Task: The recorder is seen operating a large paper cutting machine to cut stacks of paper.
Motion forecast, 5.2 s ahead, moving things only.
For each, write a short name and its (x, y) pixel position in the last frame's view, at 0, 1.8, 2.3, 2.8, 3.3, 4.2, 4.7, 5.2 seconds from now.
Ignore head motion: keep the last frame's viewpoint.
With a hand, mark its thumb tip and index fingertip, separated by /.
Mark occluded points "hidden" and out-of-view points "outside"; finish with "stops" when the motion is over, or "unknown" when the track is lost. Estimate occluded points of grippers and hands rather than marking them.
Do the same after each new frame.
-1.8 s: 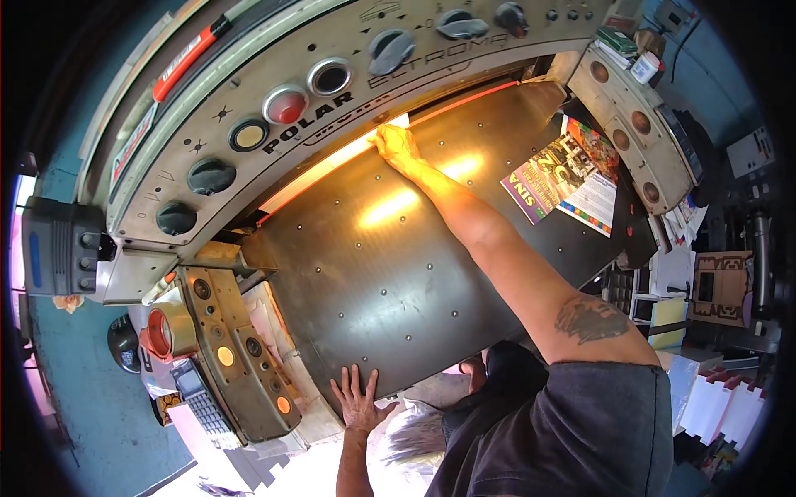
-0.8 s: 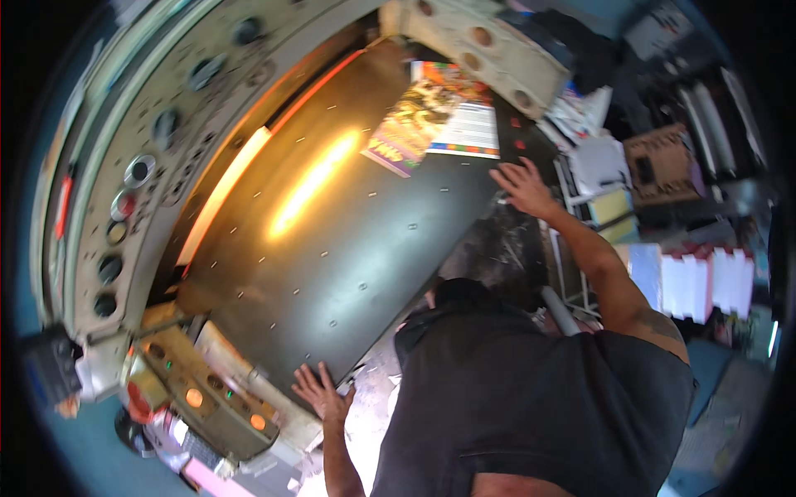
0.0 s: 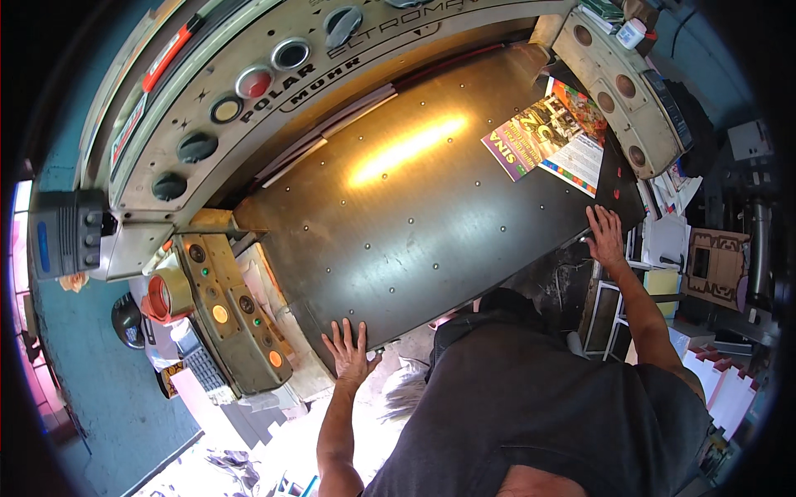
bunch of white paper trimmings: (327, 133) (345, 170) (380, 245) (417, 308) (545, 324) hidden hidden hidden
left hand: (380, 357)/(361, 323) (313, 203)/(308, 194) (384, 260)/(374, 242) (415, 315)/(414, 304) (455, 318)/(455, 287) (454, 299)/(460, 280) (355, 309)/(339, 299) (328, 279)/(307, 271)
right hand: (592, 239)/(590, 207) (384, 138)/(374, 128) (387, 248)/(380, 236) (431, 319)/(428, 304) (528, 353)/(534, 348) (572, 394)/(583, 401) (480, 238)/(485, 213) (462, 228)/(467, 201)

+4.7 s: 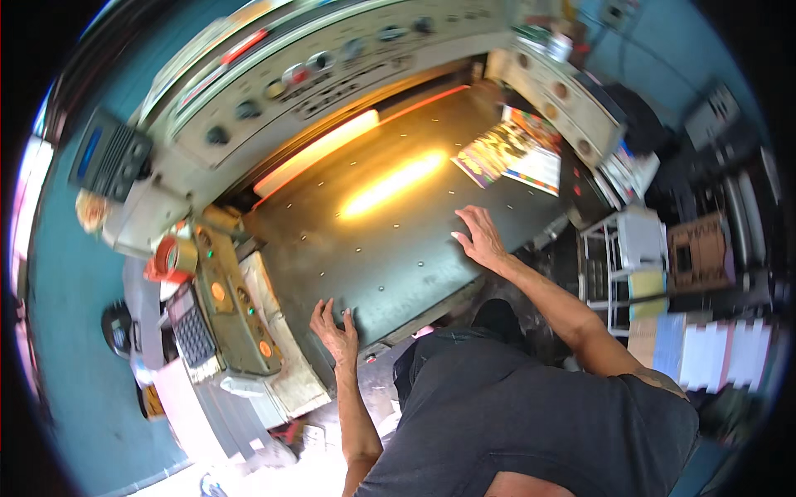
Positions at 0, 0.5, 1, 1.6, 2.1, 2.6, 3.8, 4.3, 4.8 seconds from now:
pink-topped block of cut paper: (282, 175) (282, 175) (298, 181) (307, 195) (334, 244) (421, 305) (738, 351) (732, 349) (728, 351)
pink-topped block of cut paper: (345, 134) (345, 134) (345, 134) (357, 147) (364, 130) stops
left hand: (347, 312)/(331, 300) (322, 281)/(303, 272) (263, 193)/(256, 199) (277, 194)/(277, 201) (333, 276)/(336, 274) (385, 334)/(386, 327) (744, 325)/(735, 325) (736, 321)/(726, 316) (569, 278)/(562, 269)
right hand: (458, 236)/(460, 212) (442, 233)/(445, 208) (391, 131)/(405, 122) (381, 117)/(388, 107) (404, 180)/(415, 176) (475, 284)/(453, 302) (733, 379)/(723, 380) (727, 382)/(714, 386) (638, 301)/(637, 298)

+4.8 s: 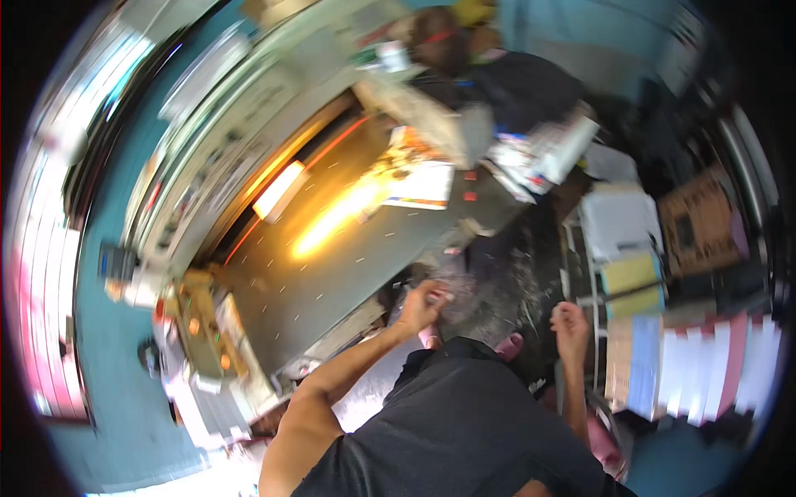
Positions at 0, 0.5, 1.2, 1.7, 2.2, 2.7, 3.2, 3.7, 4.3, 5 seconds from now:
pink-topped block of cut paper: (281, 191) (281, 191) (283, 200) (337, 309) (353, 317) (591, 370) (744, 402) (733, 374) stops
left hand: (450, 298)/(446, 288) (279, 222)/(282, 235) (276, 219)/(275, 221) (320, 322)/(312, 321) (346, 307)/(361, 267) (564, 362)/(594, 324) unknown
right hand: (558, 313)/(561, 309) (327, 185)/(343, 171) (310, 193)/(320, 191) (359, 312)/(374, 308) (357, 317)/(368, 293) (617, 375)/(643, 334) unknown

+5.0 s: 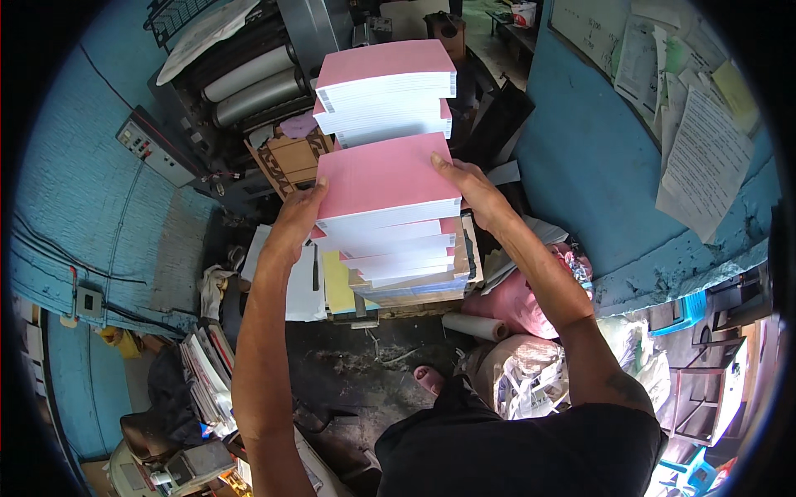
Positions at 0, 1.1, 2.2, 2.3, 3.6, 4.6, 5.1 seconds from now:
pink-topped block of cut paper: (387, 184) (370, 232) stops
left hand: (325, 176)/(329, 194) (392, 484)/(383, 480) outside outside outside outside outside
right hand: (436, 156)/(427, 170) (401, 376)/(403, 376) unknown

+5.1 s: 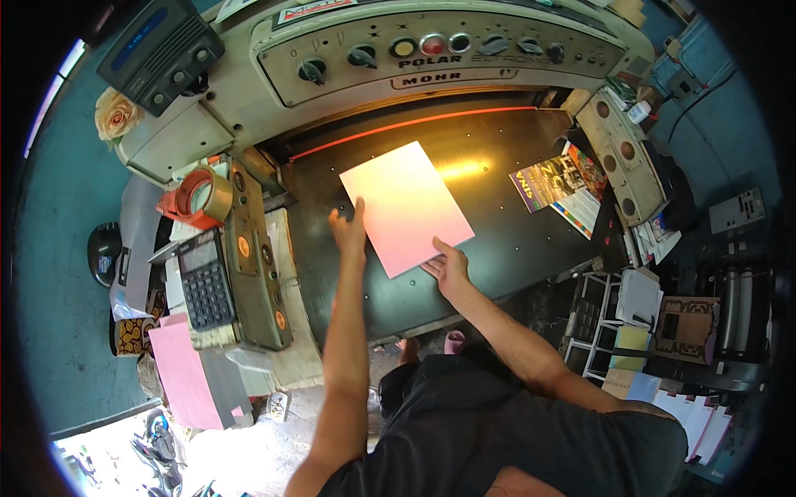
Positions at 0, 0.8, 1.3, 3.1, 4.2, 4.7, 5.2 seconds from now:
large stack of pink-covered sheets: (407, 207) (329, 161) (345, 154) (360, 147) stops
left hand: (359, 204)/(353, 214) (313, 178)/(313, 190) (326, 168)/(321, 188) (388, 167)/(371, 174) stops
right hand: (435, 236)/(430, 241) (360, 162)/(360, 161) (377, 155)/(380, 152) (484, 270)/(492, 259) (518, 310)/(528, 303) (526, 280)/(529, 275) (543, 284)/(532, 281)

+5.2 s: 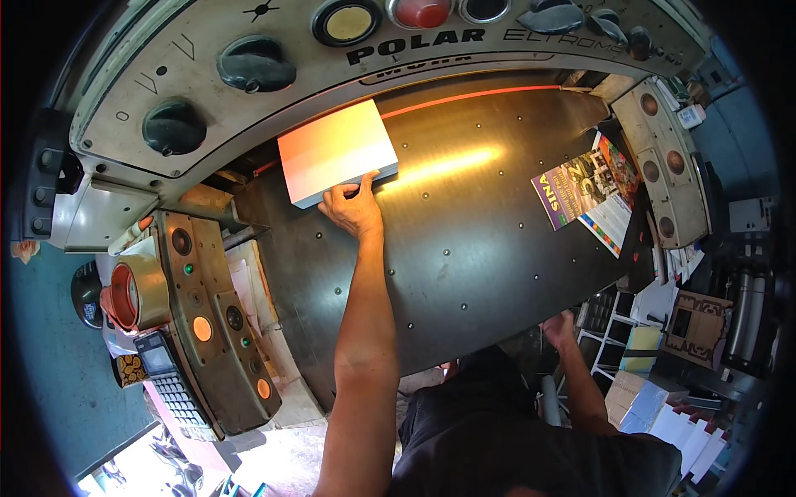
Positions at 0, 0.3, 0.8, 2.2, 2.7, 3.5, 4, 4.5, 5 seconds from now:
left hand: (376, 175)/(357, 191) (376, 175)/(357, 190) (371, 178)/(353, 187) (366, 176)/(350, 191) (402, 294)/(378, 259) unknown
right hand: (560, 300)/(548, 293) (567, 314)/(559, 308) (592, 298)/(605, 287) (560, 316)/(557, 312) (600, 308)/(612, 277) (602, 295)/(605, 262) (603, 294)/(605, 261) (603, 292)/(607, 261) (515, 273)/(535, 238)

